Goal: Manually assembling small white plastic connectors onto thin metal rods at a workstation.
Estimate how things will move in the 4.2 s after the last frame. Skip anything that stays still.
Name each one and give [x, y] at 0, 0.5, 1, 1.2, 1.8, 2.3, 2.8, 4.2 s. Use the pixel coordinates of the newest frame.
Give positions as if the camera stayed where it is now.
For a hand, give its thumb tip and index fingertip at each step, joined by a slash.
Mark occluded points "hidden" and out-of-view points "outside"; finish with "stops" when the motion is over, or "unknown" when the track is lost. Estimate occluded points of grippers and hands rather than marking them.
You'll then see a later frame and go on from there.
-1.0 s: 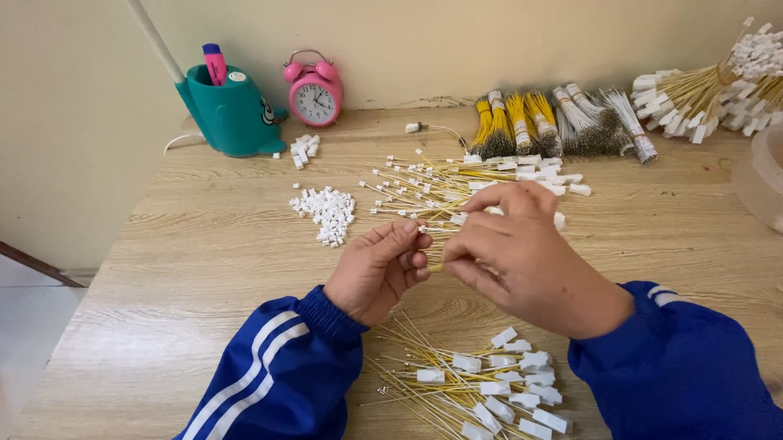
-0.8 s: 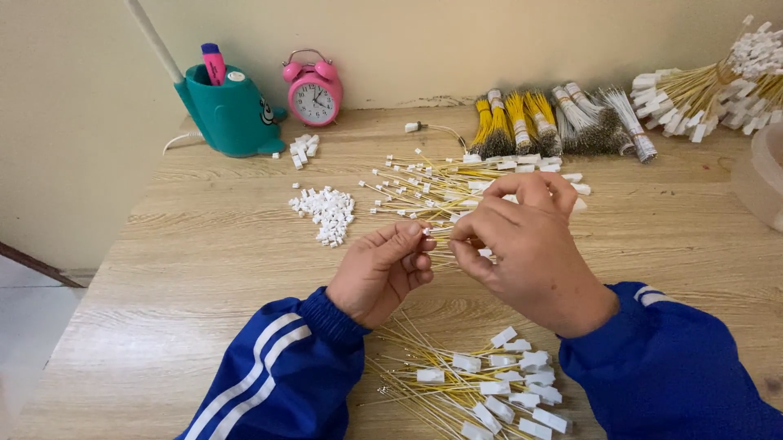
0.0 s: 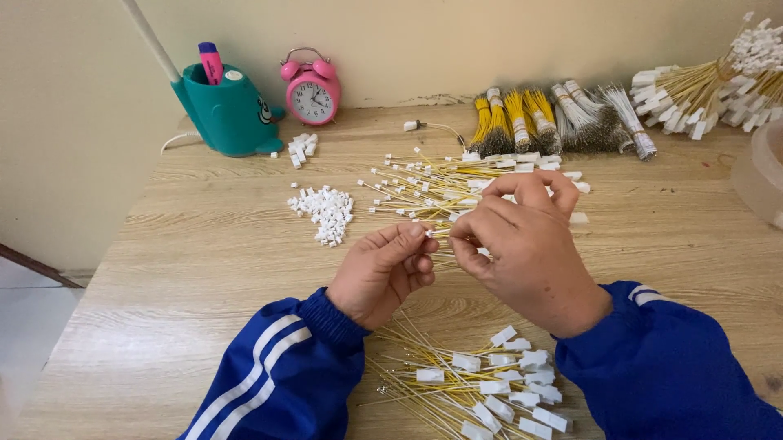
yellow and white wire pair with white plug: [431, 351] [431, 351] [431, 351] [426, 349] [459, 244] [467, 238] [472, 240] [465, 261]
left hand: [421, 232]/[426, 234] [417, 228]/[422, 233] [405, 225]/[403, 208] [410, 228]/[411, 214] [383, 206]/[418, 230] [397, 224]/[417, 228] [411, 238]/[418, 231] [340, 237]/[345, 234]
right hand: [463, 223]/[469, 245] [445, 238]/[449, 236] [463, 374]/[475, 343] [460, 362]/[471, 348] [526, 250]/[529, 253] [533, 238]/[532, 243] [511, 245]/[509, 229] [452, 253]/[451, 260]

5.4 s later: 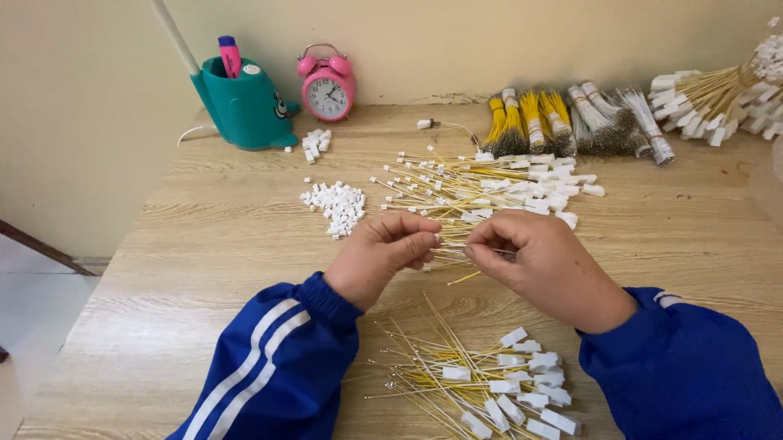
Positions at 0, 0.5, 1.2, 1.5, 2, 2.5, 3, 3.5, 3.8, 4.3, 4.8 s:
yellow and white wire pair with white plug: [499, 253] [507, 248] [514, 252] [515, 251] [516, 251] [516, 254] [497, 251] [505, 249] [507, 248] stops
small white plastic connector: [437, 237] [442, 241] [445, 244] [445, 245] [446, 247] [451, 250] [441, 242] [443, 245] stops
left hand: [435, 240]/[438, 226] [439, 243]/[444, 231] [439, 244]/[446, 234] [441, 246]/[448, 236] [443, 247]/[447, 238] [448, 251]/[452, 242] [435, 244]/[443, 234] stops
right hand: [471, 245]/[468, 251] [484, 243]/[481, 248] [488, 242]/[485, 252] [488, 242]/[488, 253] [488, 240]/[491, 256] [479, 245]/[483, 259] [468, 281]/[462, 275] [477, 254]/[481, 260] [482, 253]/[484, 261] [481, 249]/[485, 260] [485, 242]/[489, 257]

